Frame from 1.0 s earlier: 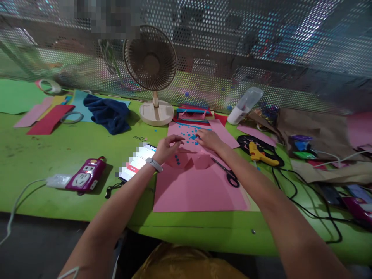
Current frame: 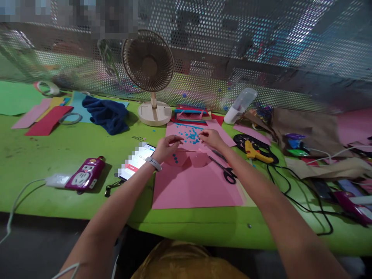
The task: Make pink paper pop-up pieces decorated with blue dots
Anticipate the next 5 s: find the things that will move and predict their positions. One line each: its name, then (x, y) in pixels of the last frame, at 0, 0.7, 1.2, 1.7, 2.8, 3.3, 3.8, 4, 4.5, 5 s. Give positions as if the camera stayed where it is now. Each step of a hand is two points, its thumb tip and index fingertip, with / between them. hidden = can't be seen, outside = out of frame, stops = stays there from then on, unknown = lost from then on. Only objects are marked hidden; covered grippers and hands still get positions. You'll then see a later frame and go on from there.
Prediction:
small blue paper dot: (199, 136) (195, 147) (197, 150) (198, 153) (203, 153) (201, 156) (202, 157) (204, 157) stops
left hand: (180, 143)/(184, 141) (193, 148)/(193, 146) (196, 152)/(194, 152) (198, 154)/(195, 155) (196, 170)/(195, 165) (194, 163)/(197, 165) (199, 163)/(201, 163) stops
right hand: (199, 137)/(198, 138) (197, 149)/(195, 149) (198, 153)/(196, 153) (200, 155)/(197, 155) (206, 155)/(204, 156) (203, 157)/(202, 159) (204, 157)/(202, 159) stops

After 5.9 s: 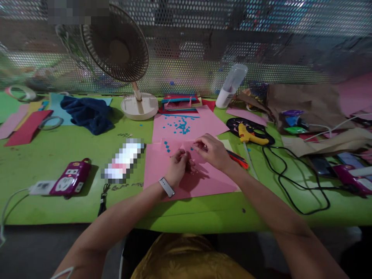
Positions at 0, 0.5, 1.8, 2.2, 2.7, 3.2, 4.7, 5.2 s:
folded pink paper pop-up piece with blue dots: (180, 148) (180, 148) (180, 149) (180, 148) (179, 149) (172, 146) stops
small blue paper dot: (192, 150) (193, 150) (193, 151) (195, 150) (195, 149) (192, 163) stops
left hand: (191, 150)/(189, 156) (194, 150)/(189, 158) (194, 152)/(189, 159) (193, 151)/(190, 157) (192, 149)/(188, 158) (184, 142)/(178, 150) stops
right hand: (194, 146)/(194, 146) (195, 146)/(195, 144) (196, 152)/(196, 153) (197, 149)/(197, 150) (195, 151)/(199, 152) (193, 164)/(189, 162) (193, 160)/(191, 162) (193, 160)/(191, 161)

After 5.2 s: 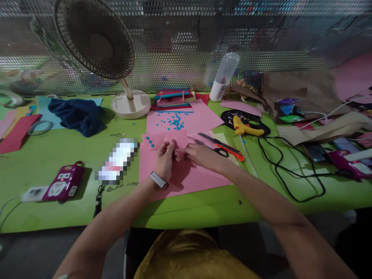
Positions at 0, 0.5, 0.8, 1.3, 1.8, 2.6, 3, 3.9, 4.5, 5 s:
right hand: (188, 156)/(186, 158) (189, 155)/(186, 157) (188, 157)/(186, 157) (189, 155)/(187, 157) (189, 155)/(187, 156) (214, 142)/(209, 140) (242, 125)/(246, 116) (198, 165)/(195, 146) (187, 175)/(185, 156) (187, 175)/(186, 158)

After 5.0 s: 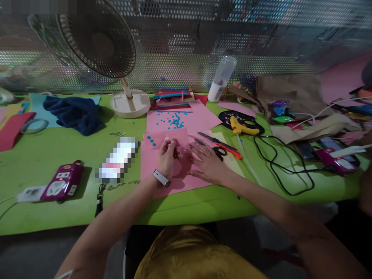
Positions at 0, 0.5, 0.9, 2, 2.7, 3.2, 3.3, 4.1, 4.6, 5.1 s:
right hand: (188, 173)/(186, 156) (205, 145)/(191, 143) (186, 165)/(185, 151) (191, 155)/(188, 143) (178, 131)/(177, 122) (188, 119)/(183, 116) (189, 121)/(184, 118) (176, 121)/(177, 121) (178, 121)/(177, 122) (186, 117)/(185, 115)

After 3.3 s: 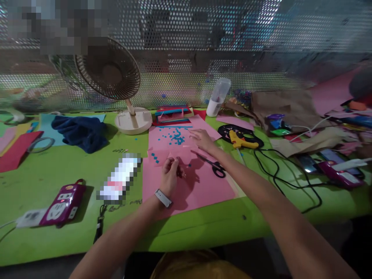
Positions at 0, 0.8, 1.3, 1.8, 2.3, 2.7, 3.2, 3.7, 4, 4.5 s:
right hand: (190, 137)/(185, 133) (178, 136)/(179, 136) (179, 136)/(178, 137) (187, 133)/(186, 131) (190, 135)/(188, 131) (188, 133)/(185, 131) (186, 135)/(184, 132) (184, 134)/(185, 133) (180, 133)/(181, 130) (189, 136)/(190, 134)

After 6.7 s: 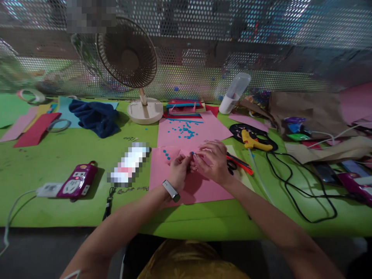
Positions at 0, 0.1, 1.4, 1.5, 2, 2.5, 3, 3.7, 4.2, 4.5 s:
folded pink paper pop-up piece with blue dots: (180, 156) (180, 155) (182, 153) (182, 153) (182, 153) (183, 152) (185, 150) (183, 152) stops
left hand: (195, 152)/(190, 160) (195, 152)/(189, 160) (197, 153)/(192, 162) (198, 153)/(193, 161) (199, 157)/(195, 161) (198, 156)/(194, 155) (198, 156)/(192, 153) (196, 156)/(192, 153) (196, 155)/(193, 155) (196, 155)/(192, 156)

